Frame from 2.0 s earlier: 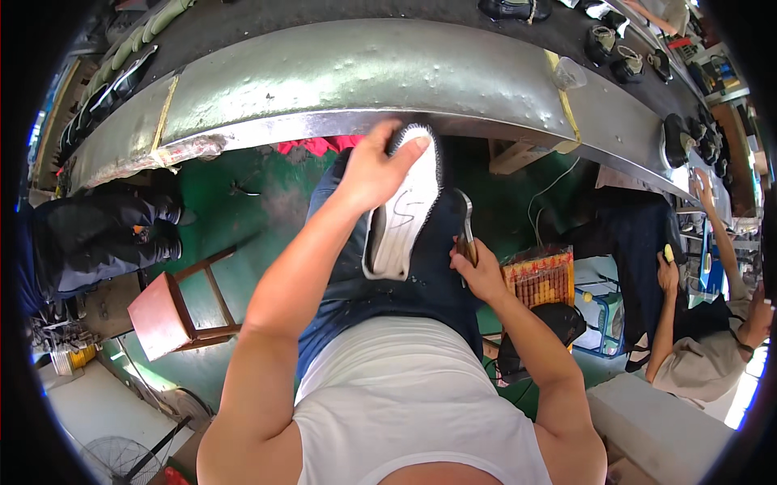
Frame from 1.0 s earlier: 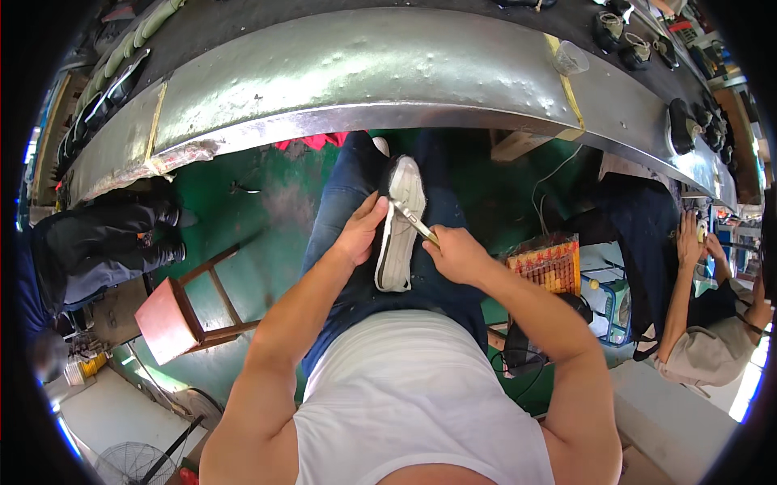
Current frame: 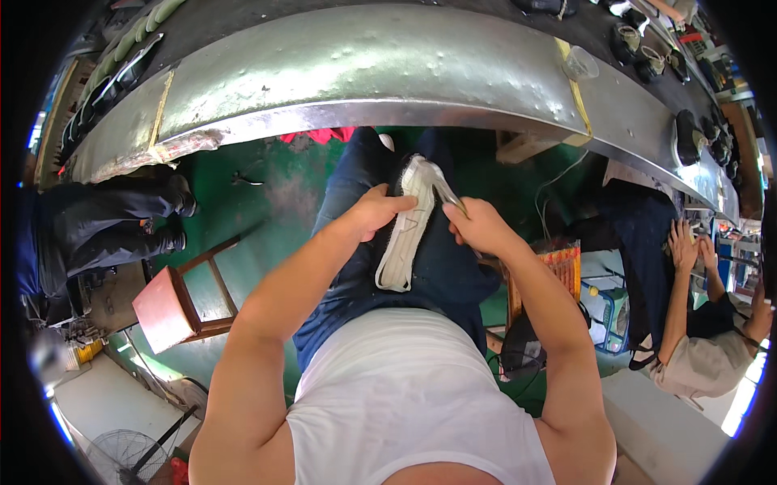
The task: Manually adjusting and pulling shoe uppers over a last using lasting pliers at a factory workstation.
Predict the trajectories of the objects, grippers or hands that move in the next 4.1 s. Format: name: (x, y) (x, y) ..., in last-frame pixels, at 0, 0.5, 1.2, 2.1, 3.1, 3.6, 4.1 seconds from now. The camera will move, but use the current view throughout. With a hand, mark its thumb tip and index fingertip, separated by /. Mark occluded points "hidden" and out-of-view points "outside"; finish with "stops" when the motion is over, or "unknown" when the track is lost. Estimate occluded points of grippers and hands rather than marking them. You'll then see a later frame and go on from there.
metal lasting pliers: (448, 195) (424, 245) (434, 280) (442, 226) (522, 76) (519, 91) (509, 71)
black and olive lasted shoe marked 5: (406, 226) (402, 224) (409, 221) (407, 225) outside outside outside
left hand: (420, 199)/(390, 189) (410, 197)/(402, 194) (413, 230)/(379, 191) (410, 225)/(374, 195) outside outside outside
right hand: (446, 210)/(457, 225) (442, 260)/(443, 247) (455, 289)/(460, 283) (454, 252)/(458, 246) (527, 94)/(546, 79) (525, 108)/(542, 81) (519, 89)/(538, 73)

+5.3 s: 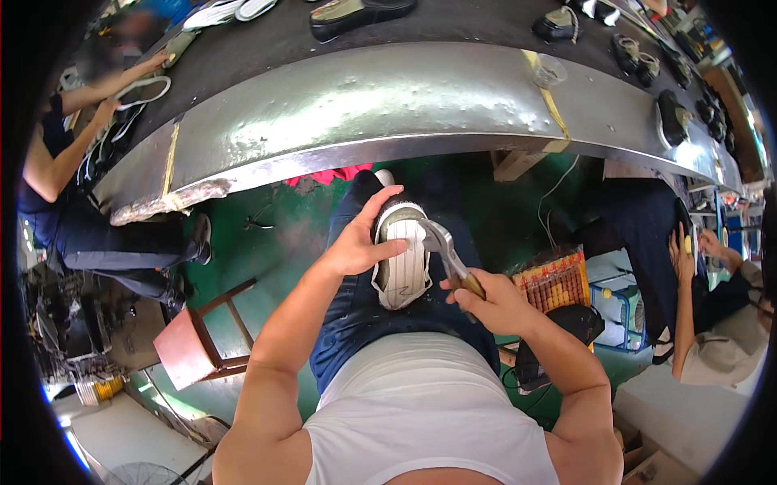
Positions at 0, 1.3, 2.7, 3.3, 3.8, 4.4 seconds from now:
metal lasting pliers: (450, 258) (410, 228) (433, 274) (415, 286) (431, 241) (420, 216)
black and olive lasted shoe marked 2: (401, 252) (381, 253) (423, 249) (411, 246) stops
left hand: (407, 248)/(401, 187) (369, 214)/(367, 194) (411, 296)/(386, 246) (374, 251)/(380, 240) (401, 258)/(393, 228) (413, 274)/(409, 237)
right hand: (457, 289)/(451, 283) (421, 257)/(420, 245) (461, 282)/(449, 259) (436, 305)/(435, 288) (450, 261)/(451, 248) (431, 235)/(447, 231)

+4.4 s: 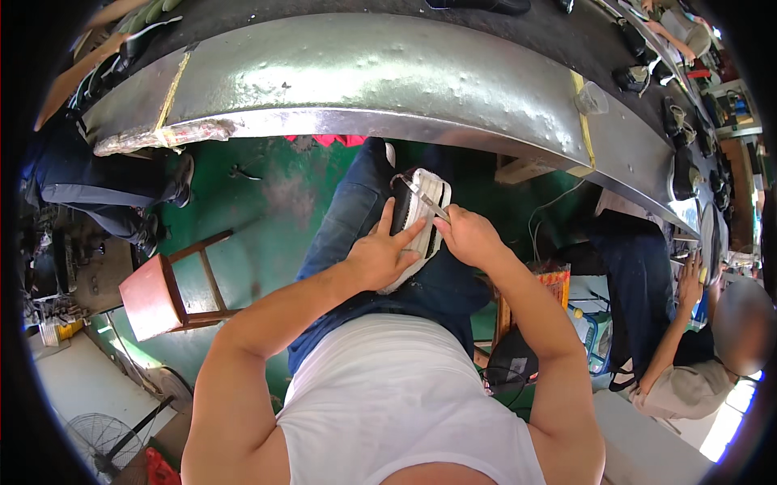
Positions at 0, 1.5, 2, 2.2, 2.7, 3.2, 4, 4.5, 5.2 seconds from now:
metal lasting pliers: (429, 202) (429, 258) (417, 250) (418, 255) (431, 241) (444, 252) (420, 223) (438, 271) (439, 287)
black and olive lasted shoe marked 2: (413, 228) (412, 239) (402, 240) (404, 234) (408, 236) stops
left hand: (408, 259)/(412, 220) (388, 247)/(390, 235) (383, 228)/(400, 217) (395, 226)/(395, 206) (403, 231)/(390, 200) (404, 236)/(412, 207) (406, 236)/(387, 202) (411, 234)/(401, 206) (397, 276)/(383, 232)
right hand: (437, 224)/(452, 223) (448, 286)/(442, 256) (431, 272)/(442, 269) (419, 277)/(427, 273) (425, 261)/(429, 269) (447, 266)/(438, 274) (427, 243)/(441, 244) (448, 290)/(458, 287) (449, 303)/(456, 311)

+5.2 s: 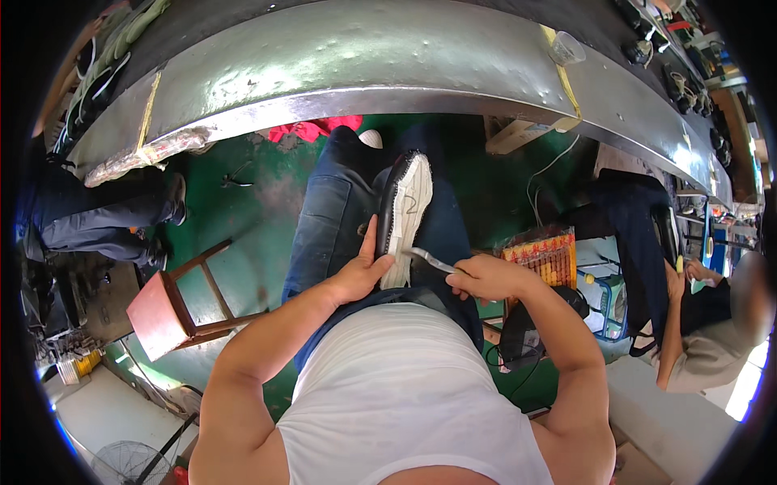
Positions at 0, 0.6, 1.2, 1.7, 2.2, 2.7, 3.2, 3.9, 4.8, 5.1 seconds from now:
metal lasting pliers: (437, 263) (444, 217) (444, 212) (434, 210) (440, 212) (420, 222) (442, 152) (439, 179) (498, 67) (500, 78)
black and olive lasted shoe marked 2: (402, 219) (401, 220) (399, 221) (401, 223) (405, 225) (398, 220) (412, 228) (412, 227) outside outside
left hand: (392, 258)/(373, 215) (391, 179)/(398, 175) (385, 180)/(391, 177) (389, 181)/(396, 181) (393, 179)/(408, 186) (403, 177)/(407, 185) (420, 190)/(411, 186) (425, 199)/(416, 190) outside outside
right hand: (448, 279)/(459, 287) (452, 241)/(450, 244) (455, 234)/(449, 237) (432, 232)/(438, 243) (450, 227)/(444, 239) (416, 233)/(412, 247) (427, 188)/(453, 181) (448, 197)/(457, 208) (505, 81)/(525, 67) (510, 93)/(529, 76)

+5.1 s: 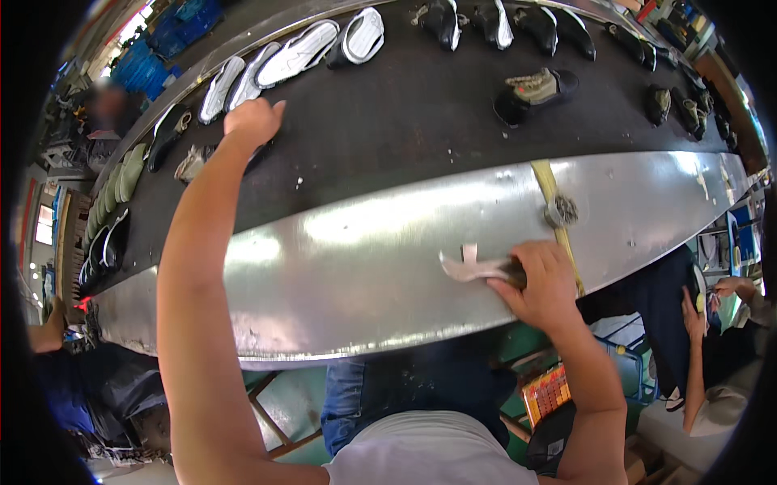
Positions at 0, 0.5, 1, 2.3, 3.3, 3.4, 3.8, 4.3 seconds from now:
metal lasting pliers: (483, 268) (481, 293) (475, 259) (419, 381) (422, 366) (428, 366) (459, 380) (438, 402)
black and olive lasted shoe marked 2: (358, 38) (355, 36) (197, 473) (389, 424) (383, 410) (394, 401) (413, 400) (425, 406)
left hand: (285, 103)/(258, 113) (358, 52)/(320, 54) (150, 254)/(115, 165) (379, 375)/(369, 354) (385, 399)/(369, 375) (385, 400)/(376, 375) (401, 415)/(406, 375) (423, 418)/(399, 383)
right hand: (497, 282)/(515, 256) (495, 304)/(511, 270) (488, 271)/(507, 245) (427, 398)/(437, 389) (404, 399)/(428, 375) (412, 390)/(428, 379) (445, 390)/(451, 380) (458, 412)/(458, 394)

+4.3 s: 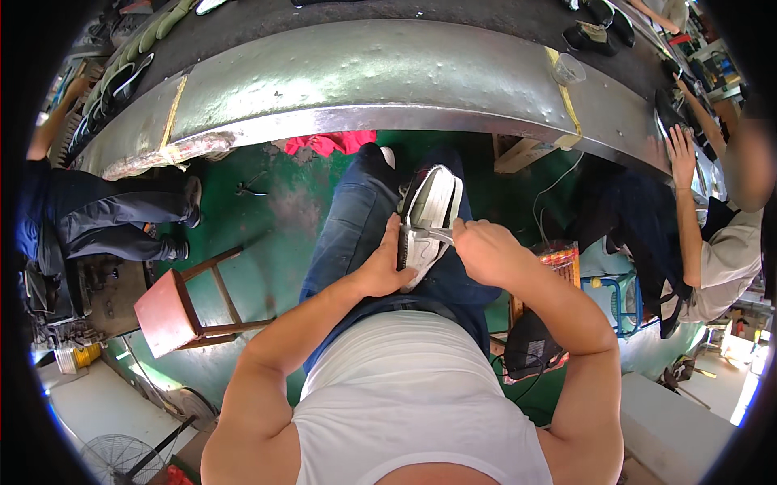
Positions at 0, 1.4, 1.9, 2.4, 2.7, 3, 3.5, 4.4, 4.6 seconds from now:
metal lasting pliers: (437, 234) (427, 199) (453, 219) (467, 224) (444, 241) (446, 233) (427, 229) (431, 236) (459, 222)
black and olive lasted shoe marked 2: (427, 226) (408, 224) (416, 213) (400, 225) (412, 226) (419, 229) (408, 223) stops
left hand: (413, 262)/(397, 214) (390, 242)/(371, 224) (395, 265)/(383, 210) (420, 168)/(405, 163) (397, 222)/(395, 215) (402, 223)/(399, 226) (405, 201)/(406, 191) (414, 193)/(411, 197) (419, 193)/(407, 194)
right hand: (457, 248)/(459, 230) (431, 214)/(447, 220) (452, 233)/(452, 243) (464, 246)/(460, 243) (454, 263)/(453, 255) (450, 248)/(460, 260) (428, 249)/(436, 248) (429, 243)/(425, 257) (457, 232)/(457, 248)

